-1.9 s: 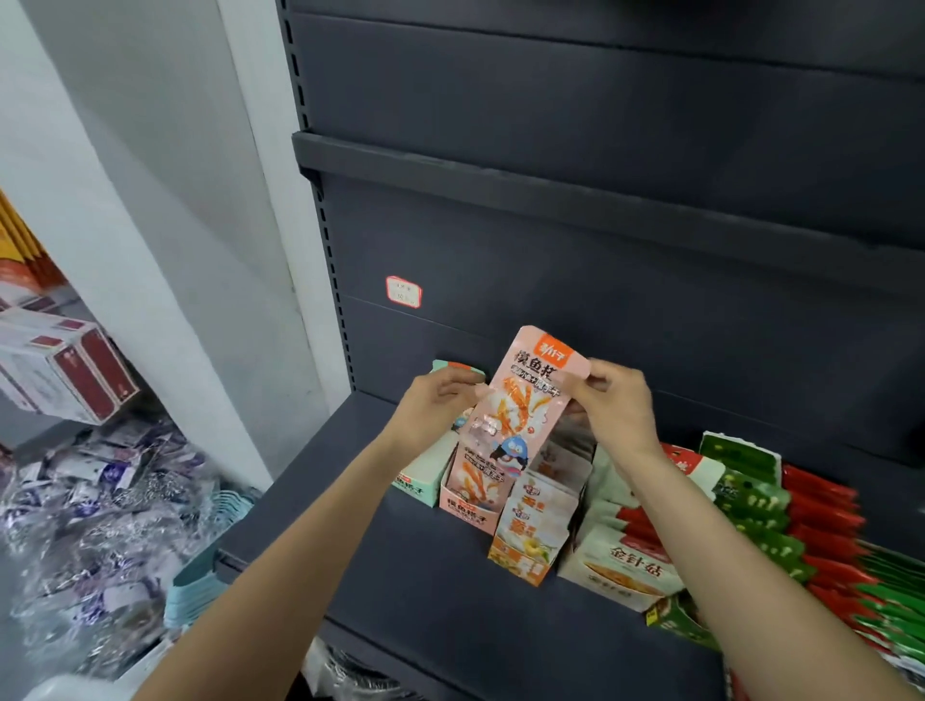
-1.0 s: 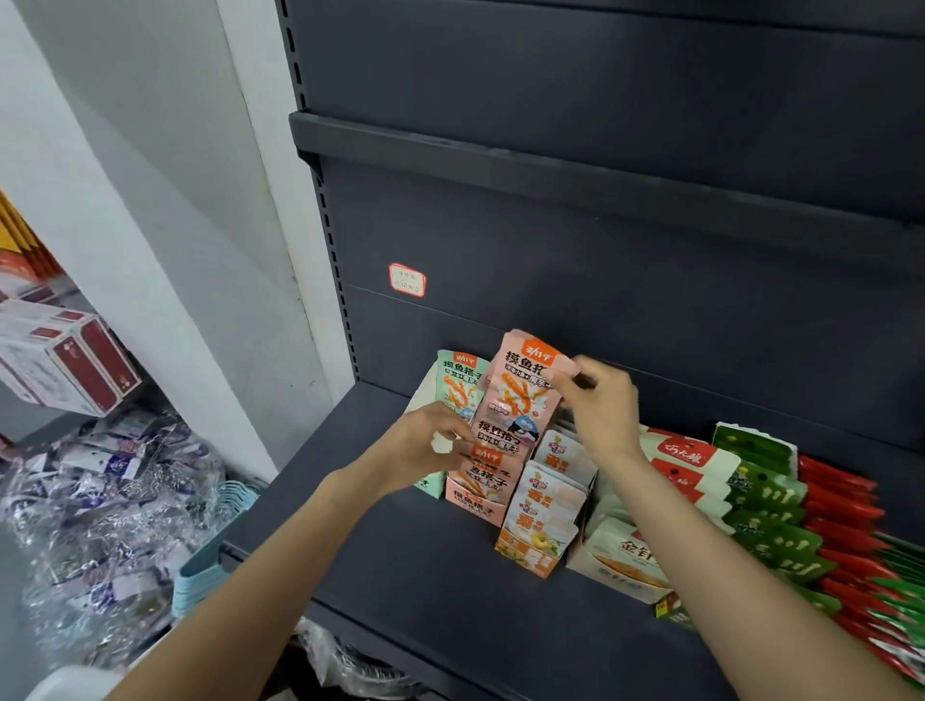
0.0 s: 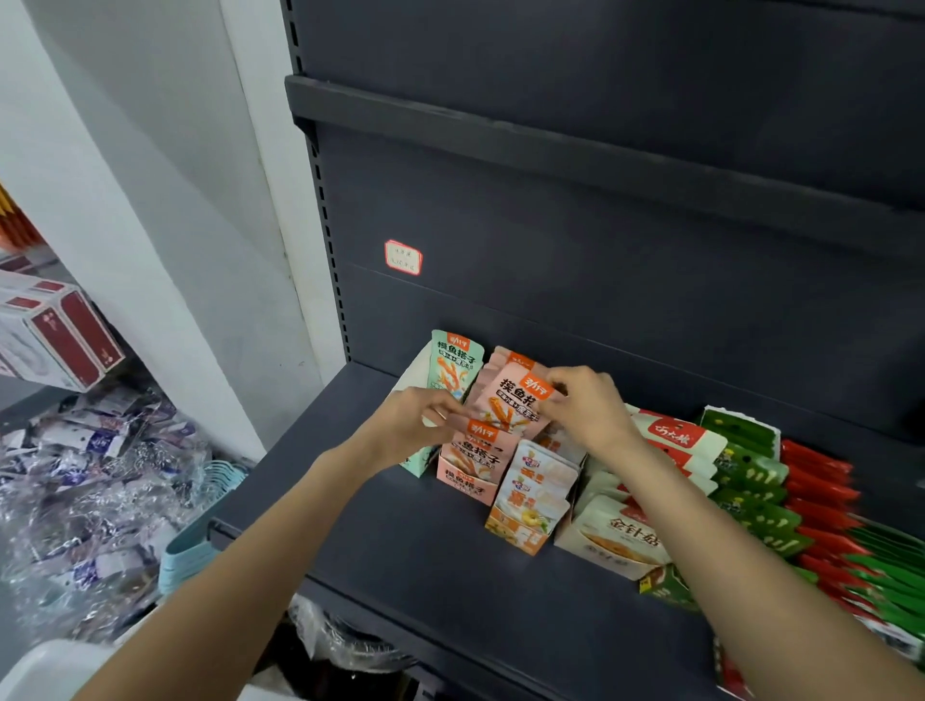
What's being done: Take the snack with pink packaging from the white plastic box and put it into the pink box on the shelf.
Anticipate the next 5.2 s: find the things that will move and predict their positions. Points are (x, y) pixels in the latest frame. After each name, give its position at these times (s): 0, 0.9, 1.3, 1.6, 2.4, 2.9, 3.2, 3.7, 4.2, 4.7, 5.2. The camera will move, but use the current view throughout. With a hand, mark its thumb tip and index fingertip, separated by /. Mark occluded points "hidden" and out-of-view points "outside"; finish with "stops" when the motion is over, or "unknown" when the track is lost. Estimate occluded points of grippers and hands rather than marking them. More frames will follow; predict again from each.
pink snack pouch: (512, 406) (493, 405) (493, 412) (493, 412) hidden hidden hidden hidden hidden hidden hidden
pair of pink snack pouches: hidden hidden hidden hidden outside outside outside outside outside (498, 621) (548, 498)
left hand: (461, 431)/(472, 416) (461, 424)/(476, 397) (459, 433)/(471, 391) (430, 450)/(443, 428) outside outside outside outside outside (468, 652)/(468, 595) (527, 498)/(527, 460)
right hand: (535, 401)/(532, 395) (504, 408)/(492, 396) (507, 405)/(497, 387) (497, 455)/(488, 427) outside outside outside outside outside (550, 625)/(546, 606) (618, 450)/(610, 461)

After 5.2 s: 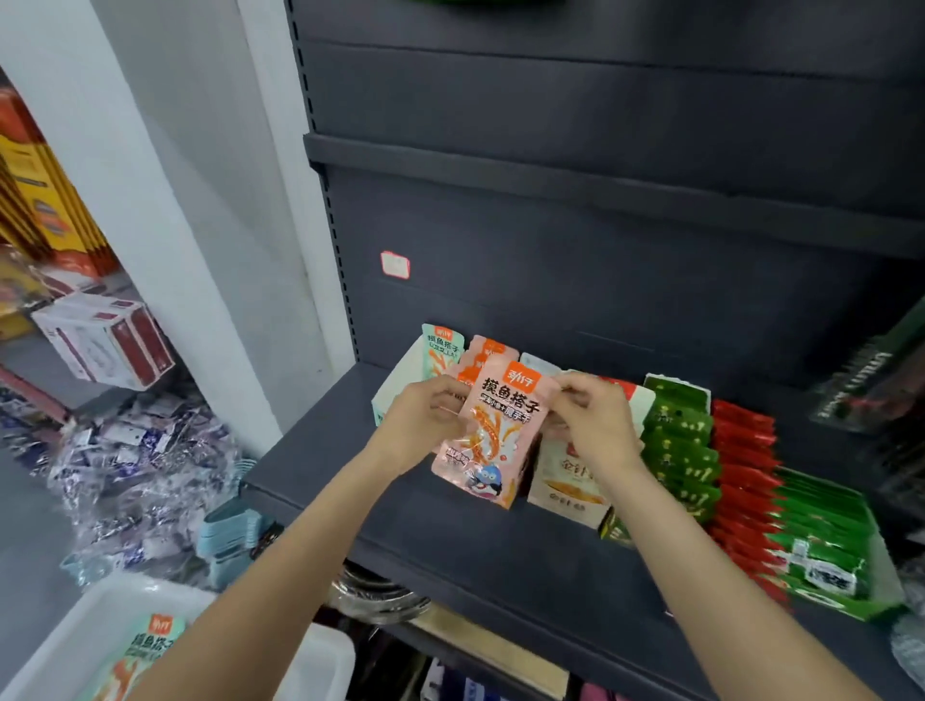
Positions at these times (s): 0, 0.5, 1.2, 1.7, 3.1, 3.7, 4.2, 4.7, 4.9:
pair of pink snack pouches: (496, 426) (517, 319) (481, 364) (472, 376) hidden hidden hidden hidden hidden
pink snack pouch: outside outside outside outside outside outside outside outside (261, 692)
left hand: (478, 424)/(478, 397) (477, 386)/(471, 349) (444, 377)/(452, 376) (448, 364)/(461, 351) outside outside outside/(243, 678) outside (181, 663)/(175, 669)
right hand: (543, 383)/(534, 388) (561, 301)/(554, 303) (507, 343)/(501, 341) (489, 373)/(482, 371) outside/(271, 693) outside outside (276, 699)/(271, 684) (284, 669)/(288, 650)

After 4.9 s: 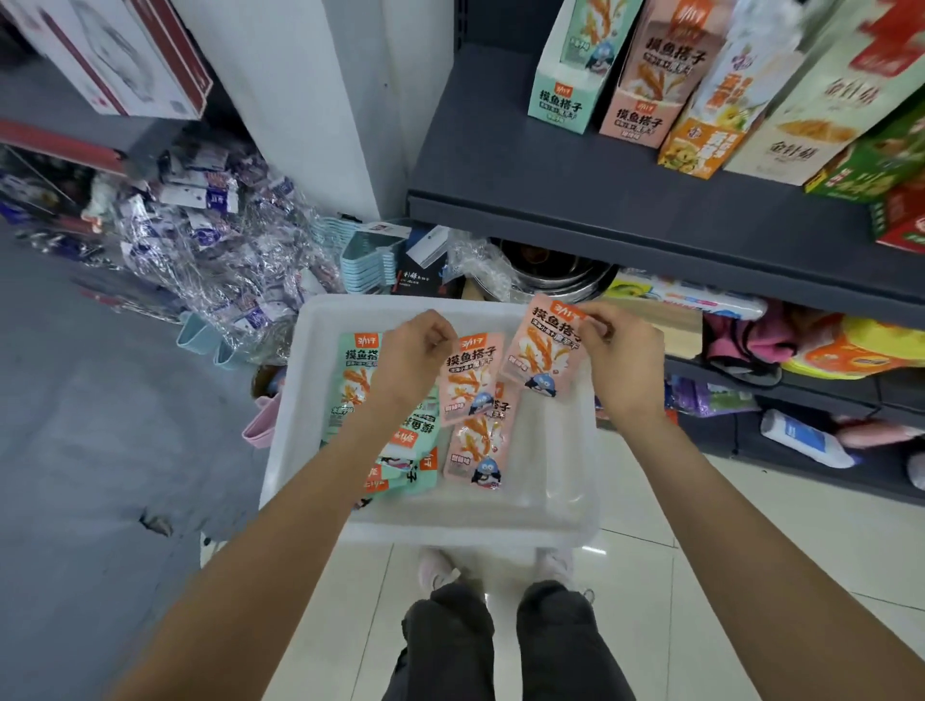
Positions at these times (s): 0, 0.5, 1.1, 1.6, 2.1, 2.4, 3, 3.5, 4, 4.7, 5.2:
pink snack pouch: (546, 347) (823, 152) outside outside outside outside outside outside outside hidden hidden
pink snack pouch: (471, 377) (713, 136) outside outside outside outside (679, 55) (679, 55) (679, 55) hidden hidden
left hand: (452, 342)/(455, 345) (635, 80)/(650, 76) outside outside outside outside outside outside outside (541, 267)/(538, 268) (428, 415)/(408, 357)
right hand: (584, 317)/(572, 307) (846, 116)/(826, 106) outside outside outside outside outside outside outside (610, 277)/(590, 264) (473, 420)/(490, 364)

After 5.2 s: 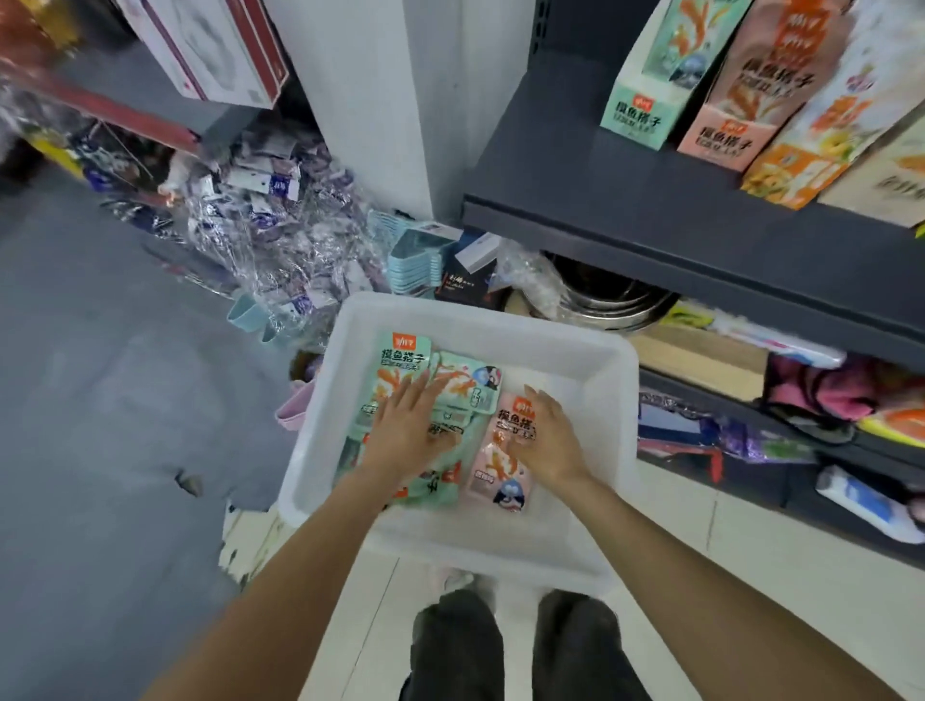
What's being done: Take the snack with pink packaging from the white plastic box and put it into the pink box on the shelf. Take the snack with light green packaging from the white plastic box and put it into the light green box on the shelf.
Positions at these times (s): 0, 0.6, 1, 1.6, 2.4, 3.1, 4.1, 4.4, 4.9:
pink snack pouch: (507, 452) (515, 441) (567, 332) outside outside (822, 11) hidden hidden hidden
left hand: (455, 429)/(443, 367) (452, 440)/(439, 374) (493, 332)/(490, 314) (780, 51)/outside (770, 56)/(784, 26) (768, 47)/(785, 14) (628, 128)/(622, 116) (416, 335)/(412, 320) (419, 409)/(406, 370)
right hand: (501, 440)/(526, 384) (546, 411)/(546, 394) (621, 311)/(605, 300) outside outside outside (696, 145)/(672, 120) (525, 336)/(508, 319) (462, 412)/(469, 379)

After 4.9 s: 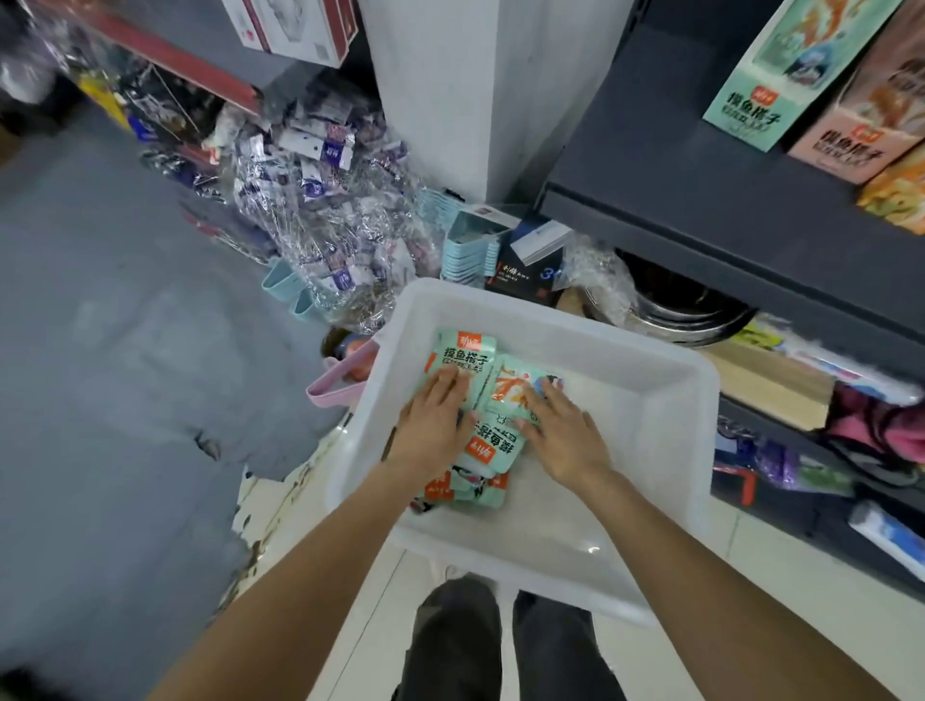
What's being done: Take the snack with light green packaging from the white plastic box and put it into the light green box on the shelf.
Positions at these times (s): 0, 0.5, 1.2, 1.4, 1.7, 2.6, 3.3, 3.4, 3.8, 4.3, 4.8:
light green snack pouch: (457, 376) (477, 391) (483, 311) (566, 229) (735, 115) outside outside outside outside outside hidden
light green snack pouch: (516, 390) (529, 407) (614, 337) (670, 248) (832, 128) outside outside outside outside outside (849, 1)
left hand: (473, 408)/(461, 365) (465, 412)/(460, 361) (457, 304)/(462, 288) (539, 217)/(550, 203) (743, 67)/(766, 48) outside outside outside outside outside outside
right hand: (517, 416)/(525, 380) (519, 425)/(545, 374) (633, 313)/(643, 310) (706, 231)/(717, 230) (879, 103)/(921, 74) outside outside outside outside outside (832, 8)/outside

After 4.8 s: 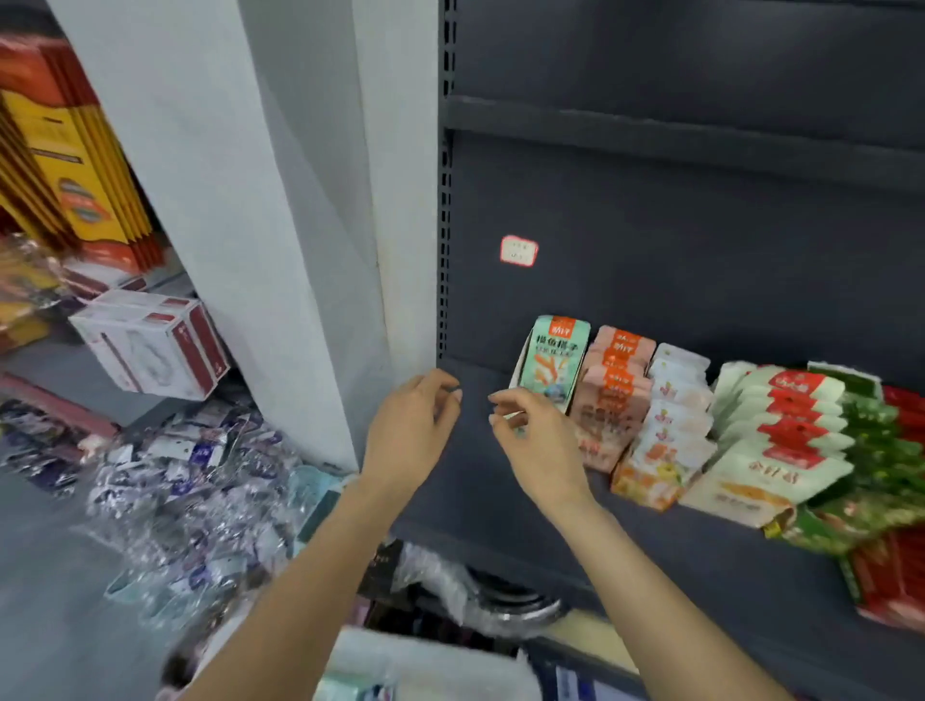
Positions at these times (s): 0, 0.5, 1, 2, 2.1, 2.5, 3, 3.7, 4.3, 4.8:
light green snack pouch: hidden hidden hidden outside outside outside outside (510, 534) (590, 307) (565, 341)
light green snack pouch: outside outside outside outside outside outside outside (388, 554) (517, 325) (533, 317)
left hand: (456, 386)/(456, 381) outside/(302, 678) outside outside outside outside outside (377, 481)/(366, 492) (499, 288)/(499, 293) (509, 280)/(510, 287)
right hand: (494, 414)/(486, 398) outside outside outside outside outside outside (552, 502)/(561, 508) (632, 298)/(642, 299) (592, 321)/(592, 315)

